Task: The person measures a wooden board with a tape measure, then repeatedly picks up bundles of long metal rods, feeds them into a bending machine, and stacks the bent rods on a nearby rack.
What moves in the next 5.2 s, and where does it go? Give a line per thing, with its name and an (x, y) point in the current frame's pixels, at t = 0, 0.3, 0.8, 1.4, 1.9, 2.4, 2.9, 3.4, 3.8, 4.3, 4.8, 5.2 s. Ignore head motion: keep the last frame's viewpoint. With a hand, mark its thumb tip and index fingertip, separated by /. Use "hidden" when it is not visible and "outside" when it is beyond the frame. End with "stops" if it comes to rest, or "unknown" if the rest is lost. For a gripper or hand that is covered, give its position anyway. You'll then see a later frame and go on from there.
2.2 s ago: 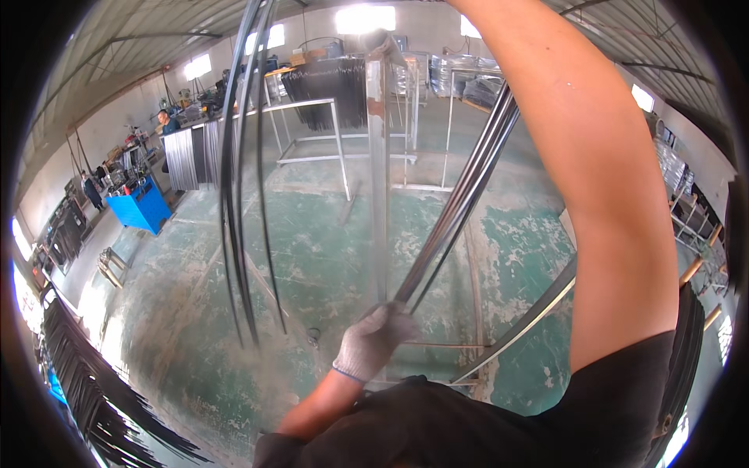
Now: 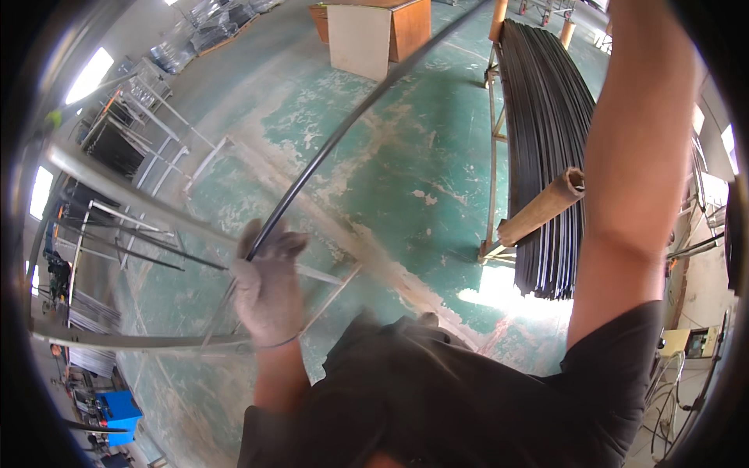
U-shaped black metal rod: (398, 73) (487, 105) (456, 95) (460, 74) (446, 53) (436, 35) (418, 18) (403, 12) stops
left hand: (235, 271)/(260, 225) (305, 145)/(317, 130) (419, 52)/(422, 55) (414, 30)/(413, 34) (411, 40)/(409, 42) (406, 28)/(405, 31) (398, 16)/(395, 18) (392, 10)/(388, 11) (398, 12)/(397, 13) stops
right hand: outside (500, 49)/(487, 58) (495, 95)/(490, 96) (491, 62)/(487, 71) (471, 36)/(468, 43) (454, 23)/(450, 28) (432, 8)/(429, 12) (412, 6)/(413, 11) stops

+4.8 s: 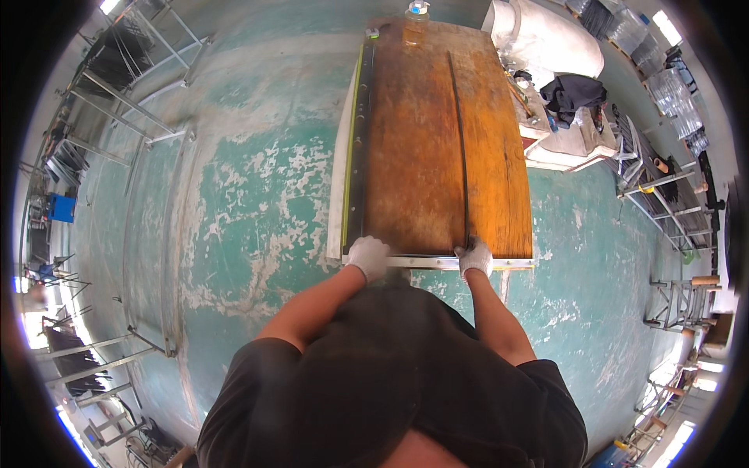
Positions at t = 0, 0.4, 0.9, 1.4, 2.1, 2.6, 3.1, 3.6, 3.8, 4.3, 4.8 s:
U-shaped black metal rod: (419, 255) (417, 255) (414, 254) (408, 255) (422, 262) (374, 268) (403, 257) (414, 253) (409, 255) (408, 255) (415, 258)
left hand: (381, 262)/(379, 257) (383, 267)/(379, 259) (378, 262)/(377, 258) (380, 261)/(376, 258) (444, 215)/(446, 206) (377, 204)/(386, 192) (359, 223)/(355, 213) (382, 256)/(384, 250) (380, 263)/(380, 257) (379, 255)/(380, 249) (362, 246)/(360, 240)
right hand: (459, 249)/(469, 241) (459, 251)/(471, 250) (451, 254)/(460, 244) (430, 266)/(436, 254) (435, 247)/(437, 234) (414, 216)/(411, 213) (465, 214)/(466, 212) (455, 228)/(455, 220) (417, 263)/(419, 252) (414, 265)/(418, 261) (469, 229)/(474, 223)

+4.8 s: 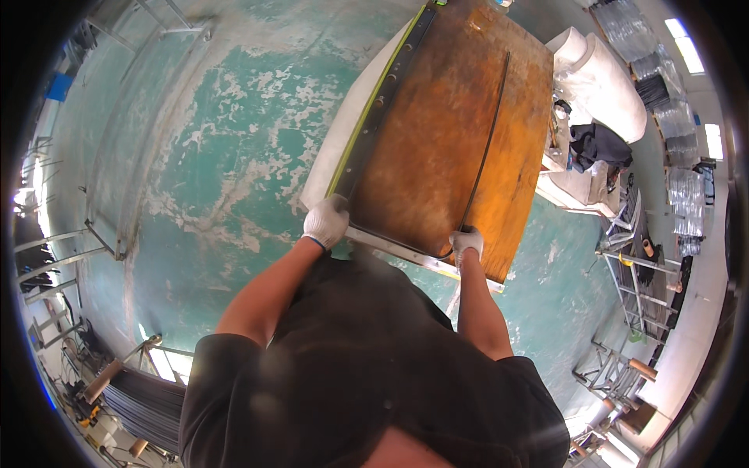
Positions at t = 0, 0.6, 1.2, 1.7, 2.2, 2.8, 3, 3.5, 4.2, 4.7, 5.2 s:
U-shaped black metal rod: (392, 241) (439, 201) (343, 146) (333, 164) stops
left hand: (344, 211)/(343, 203) (365, 182)/(358, 172) (276, 182)/(278, 181) (278, 198)/(279, 201) (298, 208)/(298, 211) (298, 206)/(297, 207) (299, 207)/(297, 207) (298, 211)/(295, 206) stops
right hand: (455, 232)/(462, 227) (485, 256)/(491, 246) (351, 72)/(352, 66) (323, 105)/(325, 98) (327, 109)/(329, 103) stops

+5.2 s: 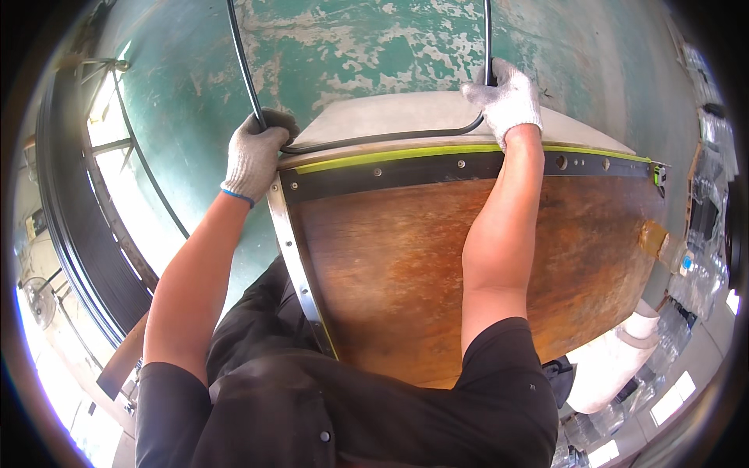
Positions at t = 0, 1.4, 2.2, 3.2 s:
U-shaped black metal rod: (384, 137) (141, 138) hidden hidden
left hand: (281, 131)/(290, 123) (97, 140)/(107, 132) unknown
right hand: (471, 86)/(478, 83) (200, 79)/(210, 80) (114, 18)/(110, 27) unknown

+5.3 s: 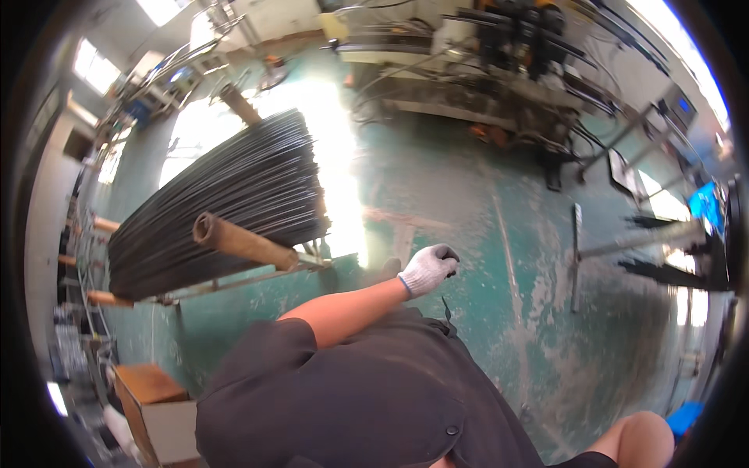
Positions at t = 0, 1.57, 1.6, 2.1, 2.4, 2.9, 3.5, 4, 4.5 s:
bundle of straight black rods: hidden hidden hidden hidden hidden hidden (227, 215) (226, 212) (227, 196)
left hand: (454, 263)/(457, 262) (296, 184)/(296, 184) (297, 187)/(297, 188) (285, 202)/(287, 201) (288, 217)/(290, 215) (291, 213)/(290, 212) (295, 206)/(299, 206) (288, 205)/(290, 207) (273, 192)/(276, 190)
right hand: (623, 350)/(650, 327) (288, 167)/(283, 153) (288, 166)/(283, 153) (285, 169)/(280, 163) (281, 167)/(277, 166) (292, 200)/(285, 181) (305, 198)/(301, 196) (303, 201)/(305, 197) (285, 170)/(290, 180)

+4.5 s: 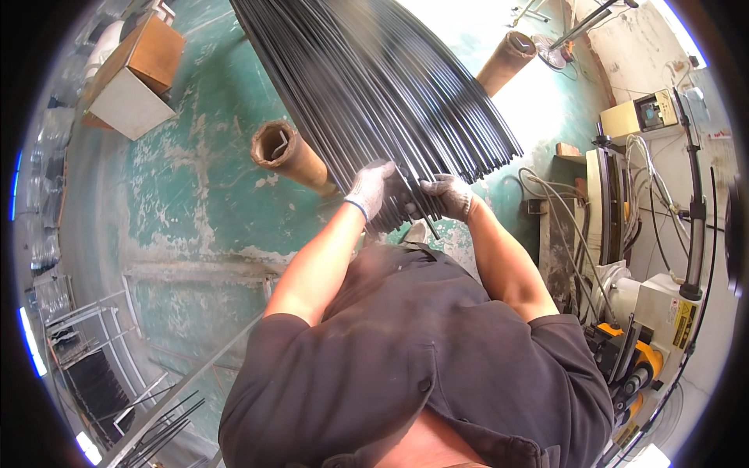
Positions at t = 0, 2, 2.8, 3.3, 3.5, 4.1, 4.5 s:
bundle of straight black rods: (365, 99) (583, 348) (624, 345) (622, 347) (624, 347) (621, 344) (625, 335)
left hand: (392, 165)/(397, 165) (633, 274)/(635, 272) (648, 238)/(645, 246) (645, 268)/(641, 268) (641, 276)/(641, 269) (643, 285)/(644, 283) (646, 244)/(645, 249)
right hand: (423, 182)/(413, 188) (554, 390)/(557, 387) (604, 408)/(608, 401) (605, 401)/(607, 394) (609, 398)/(608, 392) (600, 395)/(600, 393) (604, 398)/(602, 392)

